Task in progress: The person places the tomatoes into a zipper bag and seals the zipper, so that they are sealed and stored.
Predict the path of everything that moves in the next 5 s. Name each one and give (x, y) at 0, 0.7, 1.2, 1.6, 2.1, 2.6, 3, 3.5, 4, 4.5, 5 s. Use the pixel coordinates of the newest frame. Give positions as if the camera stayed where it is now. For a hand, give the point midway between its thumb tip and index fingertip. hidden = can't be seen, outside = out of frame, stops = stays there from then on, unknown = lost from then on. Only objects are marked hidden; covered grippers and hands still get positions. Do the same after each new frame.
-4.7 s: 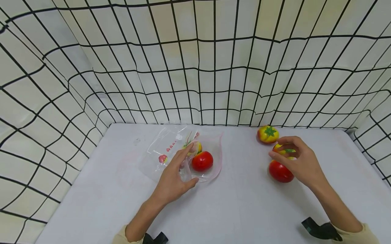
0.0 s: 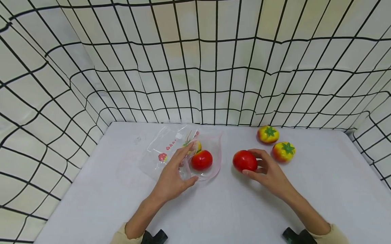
red and yellow tomato: (245, 161) (234, 161) (224, 161) (220, 162) (214, 160) (213, 157) (209, 157) (200, 158) (196, 158) stops
red tomato: (202, 160) (202, 160) (202, 160) (202, 160) (198, 161) (197, 160) (193, 159) (180, 155) (177, 153) stops
yellow-red tomato with green stem: (192, 148) (192, 148) (192, 148) (192, 148) (189, 146) (187, 143) (186, 143) (183, 140) stops
right hand: (238, 161) (227, 161) (218, 162) (213, 162) (209, 160) (210, 158) (208, 159) (199, 164) (199, 165) (216, 156) (230, 151)

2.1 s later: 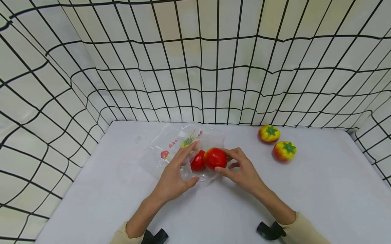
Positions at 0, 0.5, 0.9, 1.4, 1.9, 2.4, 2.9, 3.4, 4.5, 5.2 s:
red and yellow tomato: (215, 159) (214, 156) (210, 156) (201, 157) (197, 158) stops
red tomato: (199, 161) (197, 159) (194, 158) (181, 154) (177, 152) stops
yellow-red tomato with green stem: (190, 145) (188, 143) (187, 142) (184, 139) stops
right hand: (209, 159) (211, 157) (208, 158) (200, 163) (200, 164) (217, 155) (231, 150) (248, 146) (273, 140) (281, 140)

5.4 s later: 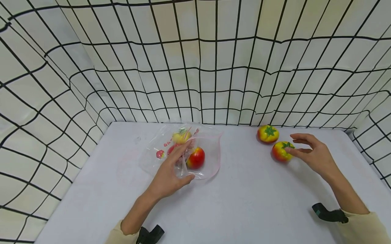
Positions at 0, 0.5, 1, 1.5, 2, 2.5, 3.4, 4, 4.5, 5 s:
yellow-red tomato with green stem: (283, 152) (283, 152) (281, 153) (279, 154) (275, 156) (265, 159) (252, 162) (239, 160) (229, 159) (225, 156)
right hand: (280, 141) (279, 146) (272, 150) (271, 151) (267, 154) (258, 157) (245, 161) (233, 159) (223, 158) (220, 156)

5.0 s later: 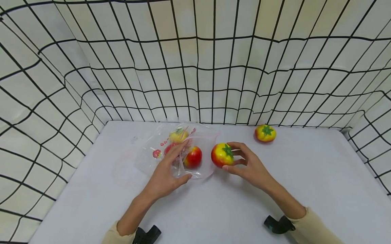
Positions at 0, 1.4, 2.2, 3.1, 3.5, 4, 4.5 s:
red and yellow tomato: (192, 157) (192, 157) (187, 156) stops
yellow-red tomato with green stem: (222, 155) (210, 158) (200, 158) stops
red tomato: (173, 150) (173, 150) (163, 150) stops
right hand: (217, 155) (207, 159) (198, 162) (216, 152) (230, 140) (244, 133) (251, 130)

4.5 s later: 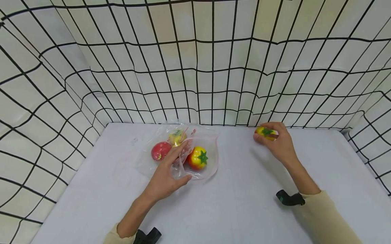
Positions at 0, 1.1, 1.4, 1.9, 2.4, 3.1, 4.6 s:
yellow-red tomato with green stem: (265, 134) (265, 134) (265, 134) (265, 135) (261, 139) (260, 140) (248, 144)
right hand: (250, 131) (258, 129) (259, 130) (257, 133) (253, 137) (252, 137) (243, 142)

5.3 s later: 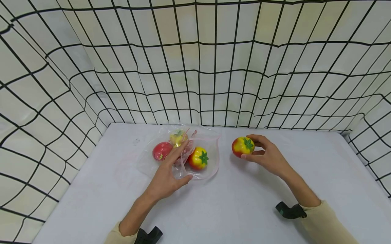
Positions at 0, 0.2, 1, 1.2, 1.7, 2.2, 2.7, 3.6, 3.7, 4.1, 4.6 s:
red and yellow tomato: (185, 157) (185, 157) (185, 157) (185, 157) (185, 157) (185, 157) (185, 157) (181, 152) (181, 152) (177, 148) (177, 147)
yellow-red tomato with green stem: (243, 147) (242, 148) (234, 152) (232, 154) (227, 157) (222, 160) (216, 162) (210, 165) (209, 165) (207, 162) (205, 158)
yellow-red tomato with green stem: (179, 139) (179, 139) (179, 139) (179, 139) (179, 139) (179, 139) (179, 139) (179, 138) (179, 137) (177, 134) (174, 132)
right hand: (237, 145) (235, 146) (228, 151) (226, 152) (221, 156) (216, 159) (210, 162) (203, 165) (202, 165) (200, 163) (200, 160)

